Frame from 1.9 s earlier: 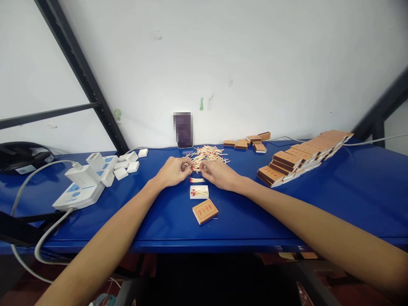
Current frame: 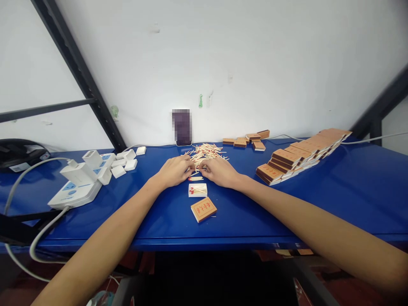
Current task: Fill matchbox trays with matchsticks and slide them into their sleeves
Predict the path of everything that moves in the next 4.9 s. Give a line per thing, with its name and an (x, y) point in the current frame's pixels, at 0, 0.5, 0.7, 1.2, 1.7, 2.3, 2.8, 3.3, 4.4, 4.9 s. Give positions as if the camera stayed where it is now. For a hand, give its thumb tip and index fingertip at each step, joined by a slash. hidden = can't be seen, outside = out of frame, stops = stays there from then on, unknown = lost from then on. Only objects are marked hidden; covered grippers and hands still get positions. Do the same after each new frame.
left hand: (193, 169)/(193, 171) (192, 169)/(193, 170) (193, 171)/(192, 174) (188, 174)/(192, 176) (189, 179)/(190, 177) (192, 183)/(192, 178) (197, 182)/(192, 179) (197, 180)/(192, 181) (194, 177)/(193, 180) (195, 176)/(196, 179)
right hand: (202, 170)/(200, 170) (201, 169)/(201, 170) (201, 170)/(201, 171) (201, 171)/(202, 172) (197, 176)/(198, 178) (199, 181)/(199, 181) (195, 181)/(199, 181) (197, 179)/(196, 178) (198, 177)/(197, 178) (200, 177)/(198, 177)

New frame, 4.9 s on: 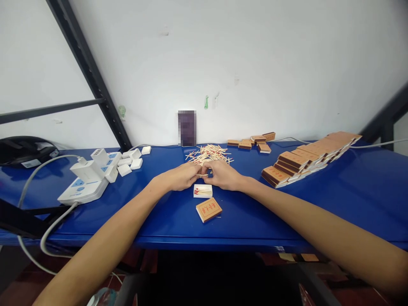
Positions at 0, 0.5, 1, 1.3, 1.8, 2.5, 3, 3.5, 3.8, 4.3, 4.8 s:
small bunch of red-tipped matchsticks: (202, 175) (203, 187) stops
left hand: (200, 176)/(201, 179) (203, 190)/(199, 192) (201, 191)/(201, 188) (202, 191)/(199, 186) (201, 192)/(199, 188) (200, 189)/(201, 186) (182, 161)/(186, 161) (200, 170)/(201, 164) (202, 173)/(207, 168) (202, 172)/(207, 165) (199, 170)/(204, 167)
right hand: (205, 177)/(203, 177) (208, 190)/(208, 191) (205, 189)/(208, 192) (206, 187)/(205, 190) (202, 189)/(204, 189) (206, 185)/(204, 183) (212, 166)/(207, 165) (228, 161)/(218, 155) (228, 166)/(224, 164) (215, 168)/(211, 166) (215, 168)/(215, 169)

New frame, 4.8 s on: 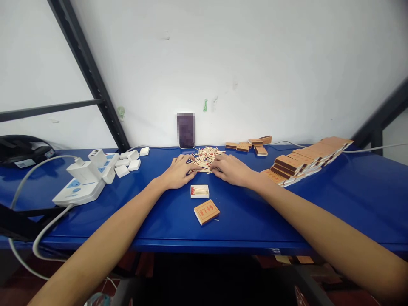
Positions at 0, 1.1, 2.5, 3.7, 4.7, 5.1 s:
left hand: (197, 172)/(202, 170) (201, 175)/(203, 176) (198, 162)/(198, 162) (202, 180)/(202, 179) (195, 172)/(194, 175) (193, 173)/(192, 175)
right hand: (213, 170)/(213, 172) (214, 173)/(211, 174) (216, 176)/(209, 176) (207, 176)/(208, 179) (205, 178)/(203, 179) (203, 178)/(201, 179)

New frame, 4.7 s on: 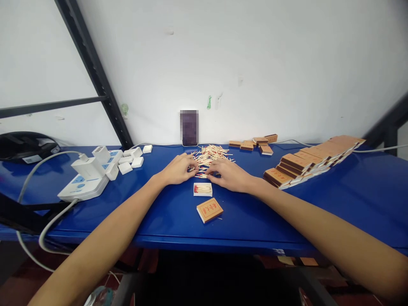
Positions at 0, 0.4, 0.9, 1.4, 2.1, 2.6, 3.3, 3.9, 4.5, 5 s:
left hand: (198, 170)/(197, 173) (196, 171)/(195, 173) (197, 172)/(199, 174) (195, 170)/(202, 172) (202, 171)/(203, 172) (194, 170)/(202, 172) (195, 165)/(201, 160) (195, 175)/(198, 177) stops
right hand: (207, 176)/(205, 177) (206, 176)/(203, 177) (209, 167)/(211, 171) (207, 169)/(204, 172) (216, 173)/(217, 176) (214, 173)/(216, 175) (210, 168)/(210, 171) (206, 178)/(205, 180) (208, 181)/(206, 183) (208, 176)/(205, 178)

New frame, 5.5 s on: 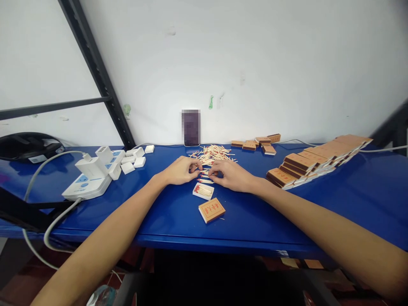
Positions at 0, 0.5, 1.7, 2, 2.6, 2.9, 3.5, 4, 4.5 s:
left hand: (199, 174)/(201, 174) (199, 172)/(201, 174) (200, 174)/(200, 177) (199, 171)/(199, 172) (199, 169)/(199, 171) (200, 172)/(199, 175) (205, 178)/(204, 181) (207, 183)/(205, 179) (206, 178)/(202, 179)

